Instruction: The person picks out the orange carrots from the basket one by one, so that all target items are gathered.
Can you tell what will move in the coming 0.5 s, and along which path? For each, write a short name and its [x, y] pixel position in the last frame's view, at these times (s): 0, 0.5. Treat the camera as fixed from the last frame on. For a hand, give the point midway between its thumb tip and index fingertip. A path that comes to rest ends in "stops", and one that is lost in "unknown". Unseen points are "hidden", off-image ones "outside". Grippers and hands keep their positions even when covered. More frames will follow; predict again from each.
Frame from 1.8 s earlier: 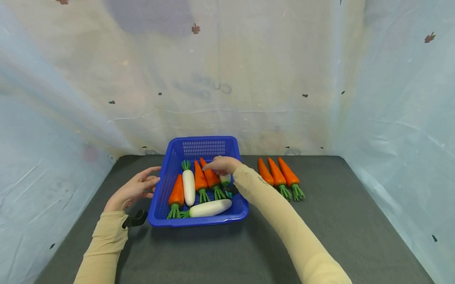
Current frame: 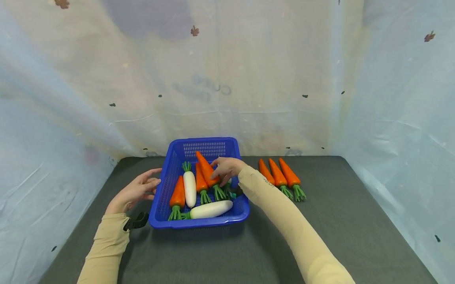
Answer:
orange carrot: [209, 174] [215, 159]
right hand: [207, 172] [212, 159]

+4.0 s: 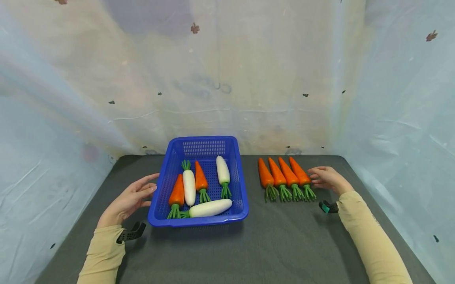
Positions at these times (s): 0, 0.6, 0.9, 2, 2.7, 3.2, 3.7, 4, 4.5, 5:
orange carrot: [201, 179] [201, 179] [201, 179] [201, 179] [201, 179] [200, 180] [200, 178] [200, 178] [198, 175] [206, 158]
right hand: [307, 170] [283, 142] [262, 135] [201, 170] [197, 173] [196, 173] [196, 177] [195, 181] [195, 180] [204, 160]

